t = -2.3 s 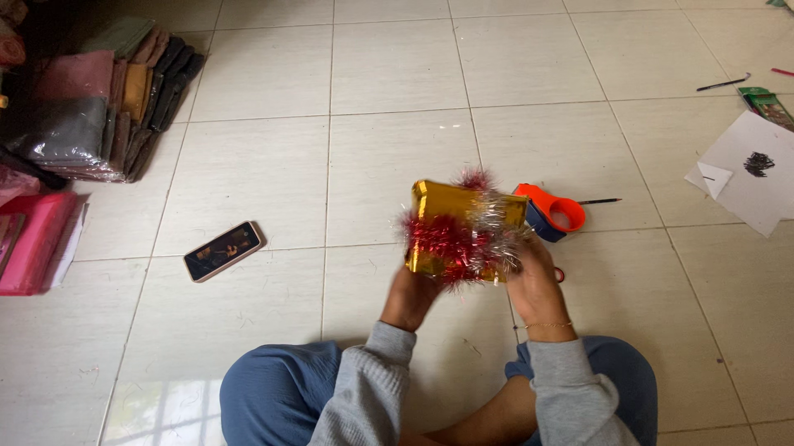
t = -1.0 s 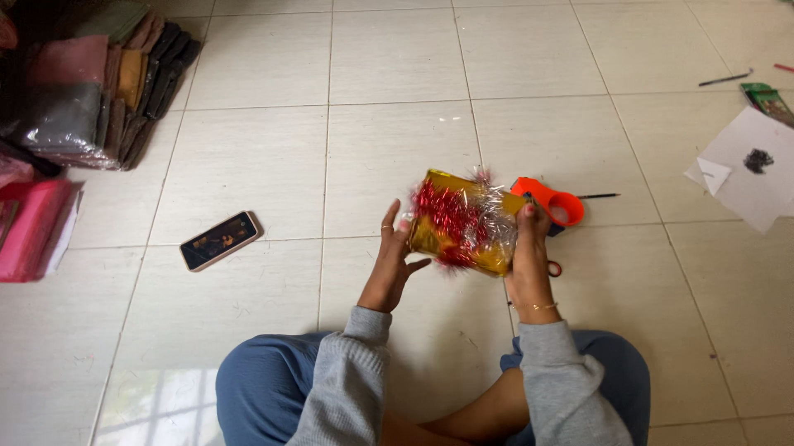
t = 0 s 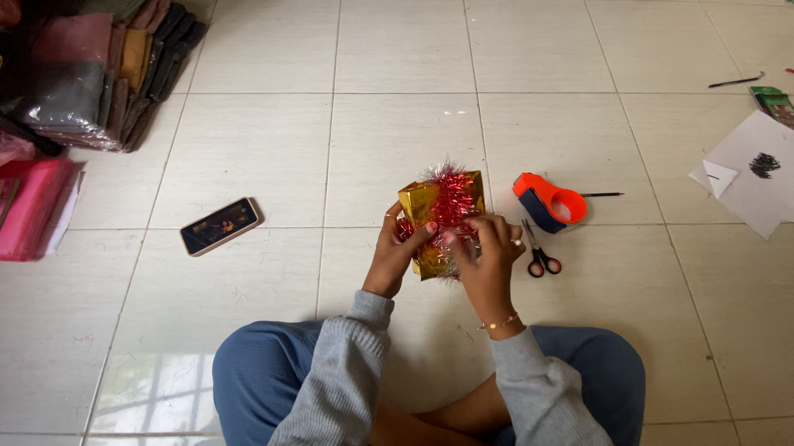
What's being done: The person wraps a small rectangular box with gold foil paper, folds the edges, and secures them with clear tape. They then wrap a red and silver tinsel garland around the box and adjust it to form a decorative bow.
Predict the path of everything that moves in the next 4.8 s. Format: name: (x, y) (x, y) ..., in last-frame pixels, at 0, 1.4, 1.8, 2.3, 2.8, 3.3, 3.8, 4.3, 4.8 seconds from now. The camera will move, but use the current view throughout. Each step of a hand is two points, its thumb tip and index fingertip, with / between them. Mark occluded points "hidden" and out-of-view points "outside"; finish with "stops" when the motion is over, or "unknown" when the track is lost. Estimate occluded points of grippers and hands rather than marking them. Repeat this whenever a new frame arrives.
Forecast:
gold foil wrapped box: (442, 223) (430, 264) (429, 262) (432, 264) (433, 261) (430, 269) stops
red and silver tinsel garland: (452, 213) (435, 257) (434, 257) (441, 256) (443, 251) (434, 265) stops
left hand: (432, 226)/(409, 198) (436, 259)/(434, 250) (434, 262)/(433, 252) (439, 266)/(435, 257) (429, 249)/(423, 246) (403, 231)/(398, 217) (416, 276)/(414, 271) (410, 276)/(404, 278) (427, 255)/(434, 263)
right hand: (450, 238)/(475, 219) (449, 261)/(451, 254) (440, 268)/(446, 254) (472, 244)/(470, 239) (463, 251)/(468, 248) (465, 262)/(446, 240) (453, 265)/(453, 262) (455, 264)/(456, 262) (460, 262)/(453, 252)

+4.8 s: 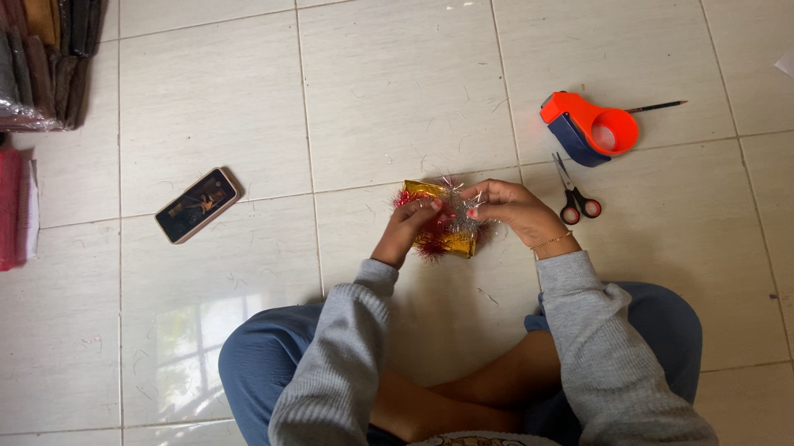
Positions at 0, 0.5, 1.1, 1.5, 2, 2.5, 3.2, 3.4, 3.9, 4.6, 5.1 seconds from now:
left hand: (434, 205)/(444, 210) (451, 209)/(443, 214) (439, 205)/(432, 206) (431, 199)/(421, 212) (438, 218)/(423, 191) (446, 231)/(439, 225) (435, 244)/(423, 248) (425, 237)/(416, 243) (422, 236)/(417, 243) (428, 230)/(427, 211) (429, 237)/(426, 219)
right hand: (473, 211)/(465, 198) (475, 168)/(452, 168) (461, 213)/(452, 193) (449, 218)/(452, 207) (452, 216)/(452, 211) (454, 218)/(453, 223) (467, 217)/(458, 213) (466, 219)/(465, 215) (472, 215)/(472, 212) (449, 205)/(439, 201) (450, 218)/(437, 214)

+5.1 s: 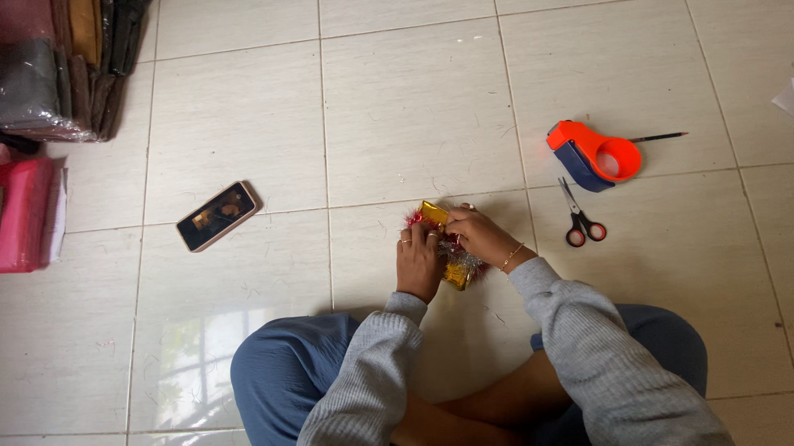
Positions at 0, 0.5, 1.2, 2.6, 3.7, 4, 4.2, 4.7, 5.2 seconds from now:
gold foil wrapped box: (445, 244) (446, 245) (443, 240) (491, 194) (481, 234) (476, 219) (490, 215) (482, 244) (469, 213)
red and silver tinsel garland: (448, 245) (446, 242) (444, 238) (487, 178) (477, 218) (473, 206) (485, 208) (479, 217) (467, 216)
left hand: (437, 255)/(434, 237) (435, 252)/(436, 233) (420, 260)/(396, 235) (383, 196)/(408, 156) (327, 222)/(359, 158) (332, 218)/(369, 160) (341, 206)/(368, 142) (403, 212)/(431, 208) (433, 237)/(403, 187)
right hand: (457, 237)/(445, 233) (458, 254)/(445, 230) (485, 239)/(461, 221) (635, 230)/(564, 173) (606, 280)/(525, 228) (562, 262)/(529, 213) (519, 281)/(538, 226) (543, 249)/(557, 206) (579, 216)/(544, 222)

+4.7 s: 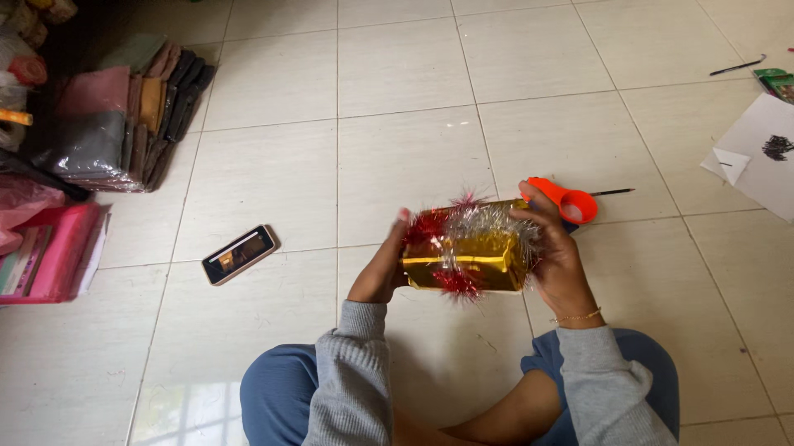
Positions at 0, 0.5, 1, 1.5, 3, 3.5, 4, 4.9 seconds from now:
gold foil wrapped box: (466, 248) (456, 226) (483, 245) (474, 233) (437, 243) (436, 243) (436, 243) (442, 239)
red and silver tinsel garland: (464, 232) (455, 232) (474, 226) (469, 231) (434, 244) (433, 243) (433, 243) (440, 237)
black and red scissors: (554, 260) (554, 260) (554, 260) (554, 260) (554, 260) (499, 241) (488, 240) (488, 240)
orange and blue tape dispenser: (563, 203) (563, 203) (563, 203) (563, 203) (563, 203) (563, 203) (553, 200) (512, 214)
left hand: (406, 217)/(426, 229) (428, 241)/(405, 209) (442, 275)/(434, 218) (432, 260)/(420, 235) (424, 269)/(411, 275) (413, 268)/(410, 277) (411, 269)/(403, 273) (388, 266)/(397, 260)
right hand: (513, 249)/(518, 210) (539, 229)/(515, 240) (539, 220)/(511, 217) (519, 238)/(528, 204) (485, 237)/(489, 226) (491, 266)/(513, 254) (556, 230)/(564, 209) (494, 242)/(490, 235)

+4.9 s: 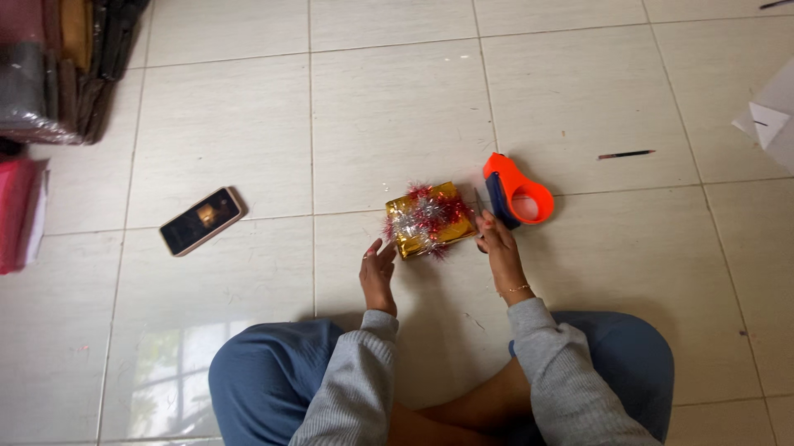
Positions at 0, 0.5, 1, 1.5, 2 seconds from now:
left hand: (369, 252)/(380, 241) (347, 232)/(365, 218) (384, 262)/(336, 234) (411, 280)/(348, 238) (425, 270)/(344, 231)
right hand: (488, 225)/(484, 214) (462, 263)/(461, 249) (480, 264)/(517, 224) (458, 276)/(521, 230) (450, 272)/(513, 224)

